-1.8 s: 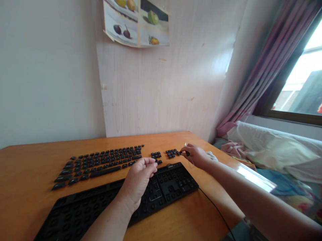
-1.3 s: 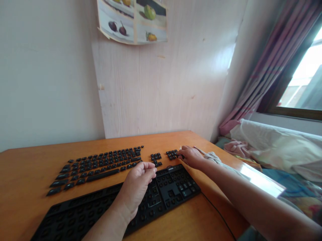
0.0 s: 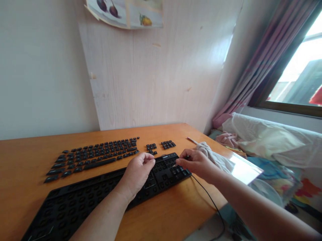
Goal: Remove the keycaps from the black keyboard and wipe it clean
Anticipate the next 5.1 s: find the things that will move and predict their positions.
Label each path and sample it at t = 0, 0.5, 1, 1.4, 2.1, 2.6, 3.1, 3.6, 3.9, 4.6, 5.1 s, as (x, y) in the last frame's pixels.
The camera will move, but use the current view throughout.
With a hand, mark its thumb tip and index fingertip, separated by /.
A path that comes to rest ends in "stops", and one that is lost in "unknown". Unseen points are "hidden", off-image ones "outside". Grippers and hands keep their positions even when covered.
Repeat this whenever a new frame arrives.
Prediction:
wire keycap puller with black handle: (187, 158) (182, 163) (182, 163) (179, 164) (187, 159) (178, 160) (175, 167) (179, 151) (175, 149) stops
small black keycap: hidden hidden (173, 172) (172, 174) (174, 166) (162, 162) (160, 163) (169, 149) (167, 150) stops
left hand: (157, 160)/(155, 159) (156, 160)/(155, 160) (157, 161)/(156, 161) (158, 163)/(157, 162) (160, 166)/(161, 165) (167, 164)/(165, 160) (165, 165)/(164, 159) (156, 157)/(155, 154) (155, 164)/(152, 158) (169, 197)/(158, 168) (170, 198)/(158, 171)
right hand: (178, 161)/(181, 164) (174, 166)/(177, 169) (175, 166)/(178, 169) (173, 167)/(176, 171) (179, 157)/(184, 165) (168, 158)/(171, 162) (167, 167)/(163, 162) (174, 152)/(171, 150) (171, 151)/(170, 150) stops

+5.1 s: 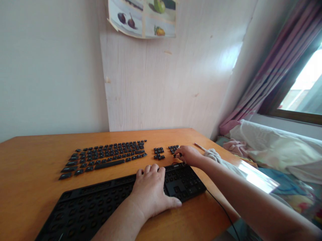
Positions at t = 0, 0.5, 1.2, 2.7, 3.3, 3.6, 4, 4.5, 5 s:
wire keycap puller with black handle: (181, 155) (180, 155) (183, 150) (202, 173) (198, 166) (193, 167) (191, 172) (184, 176) (192, 152)
small black keycap: hidden hidden hidden (191, 183) (178, 169) (176, 168) (171, 167) (171, 170) (184, 150)
left hand: (181, 205)/(167, 176) (181, 205)/(167, 176) (181, 205)/(166, 176) (181, 205)/(168, 174) (182, 178)/(180, 167) (185, 172)/(183, 167) (178, 171)/(176, 165) (178, 173)/(177, 165) (164, 158)/(162, 158)
right hand: (179, 157)/(175, 156) (178, 157)/(175, 155) (178, 151)/(177, 151) (193, 174)/(198, 180) (188, 163)/(191, 170) (181, 164)/(182, 170) (181, 168)/(176, 164) (177, 176)/(172, 171) (188, 152)/(184, 150)

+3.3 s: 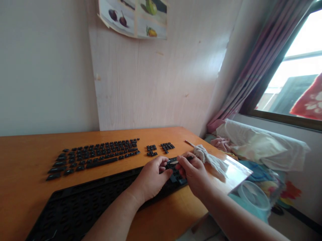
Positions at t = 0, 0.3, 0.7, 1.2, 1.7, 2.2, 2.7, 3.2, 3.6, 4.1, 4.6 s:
wire keycap puller with black handle: (188, 159) (183, 160) (181, 165) (175, 169) (182, 148) (176, 152) (176, 152) (176, 152) (176, 151) (176, 152) (179, 148)
small black keycap: (170, 163) (168, 161) (163, 161) (164, 164) (176, 146) (171, 150) stops
left hand: (174, 171)/(171, 162) (176, 164)/(175, 160) (169, 164)/(168, 159) (170, 166)/(169, 160) (157, 153)/(155, 154) (156, 156)/(154, 156) (155, 156)/(155, 157) (156, 156)/(155, 157) (157, 157)/(155, 157) stops
right hand: (179, 156)/(182, 163) (173, 158)/(174, 163) (172, 162)/(168, 159) (169, 169)/(164, 165) (179, 149)/(176, 146) (173, 152)/(170, 150) (172, 153)/(169, 150) (173, 152)/(170, 150) (173, 152)/(170, 151) (173, 152)/(169, 151) (174, 148)/(172, 148)

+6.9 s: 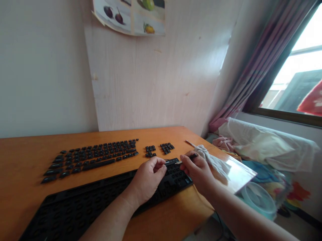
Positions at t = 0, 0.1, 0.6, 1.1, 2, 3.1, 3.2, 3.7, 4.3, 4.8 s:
wire keycap puller with black handle: (192, 157) (187, 157) (184, 163) (181, 166) (177, 153) (194, 157) (197, 158) (200, 165) (196, 168) (196, 168)
small black keycap: (177, 163) (170, 163) (166, 164) (167, 163) (173, 151) stops
left hand: (168, 167)/(167, 165) (170, 167)/(169, 163) (169, 166)/(167, 162) (165, 164)/(163, 159) (159, 161)/(158, 161) (160, 163)/(159, 163) (161, 163)/(159, 163) (161, 165)/(159, 164) (162, 165)/(160, 165) (163, 167)/(160, 167)
right hand: (182, 157)/(184, 164) (177, 157)/(180, 163) (173, 161)/(169, 157) (174, 165)/(170, 161) (175, 152)/(173, 152) unknown

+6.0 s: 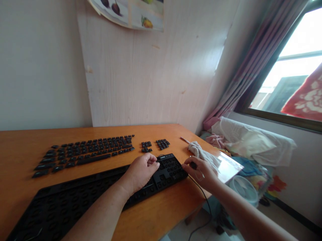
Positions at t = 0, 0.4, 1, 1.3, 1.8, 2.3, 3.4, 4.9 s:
wire keycap puller with black handle: (193, 165) (191, 165) (182, 158) (176, 159) (172, 167) (182, 149) (177, 150) (184, 165)
long black keycap: (184, 168) (182, 168) (167, 159) (163, 158) (161, 160) (175, 146) (170, 147) (171, 147)
left hand: (161, 164)/(158, 163) (160, 164)/(158, 163) (165, 162)/(165, 158) (164, 160)/(163, 159) (159, 157)/(160, 159) (153, 152)/(153, 155) (154, 155)/(154, 157) (158, 160)/(156, 161)
right hand: (185, 165)/(186, 166) (183, 167)/(185, 171) (173, 157)/(174, 160) (166, 157)/(167, 161) (166, 168)/(164, 163) (177, 150)/(179, 148) (172, 149)/(174, 149) (181, 174)/(178, 174)

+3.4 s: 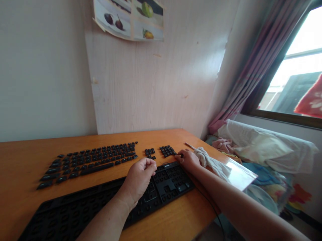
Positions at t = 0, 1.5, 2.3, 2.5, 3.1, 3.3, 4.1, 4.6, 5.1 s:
wire keycap puller with black handle: (182, 157) (190, 175) (189, 179) (190, 178) (199, 173) (190, 175) (179, 179) (181, 158) (177, 158)
wide black keycap: (182, 187) (182, 187) (182, 187) (183, 189) (186, 181) (174, 178) (166, 173) (172, 156) (169, 158)
left hand: (158, 165)/(157, 166) (162, 170)/(160, 170) (162, 171)/(160, 172) (162, 173)/(162, 173) (164, 171)/(164, 173) (173, 176)/(172, 176) (166, 175)/(164, 172) (159, 175)/(156, 170) (161, 183)/(158, 177)
right hand: (177, 156)/(179, 155) (187, 185)/(184, 185) (179, 185)/(182, 187) (179, 177)/(184, 187) (188, 166)/(187, 177) (178, 170)/(180, 181) (173, 178)/(166, 171) (177, 159)/(174, 157) (173, 159)/(172, 159)

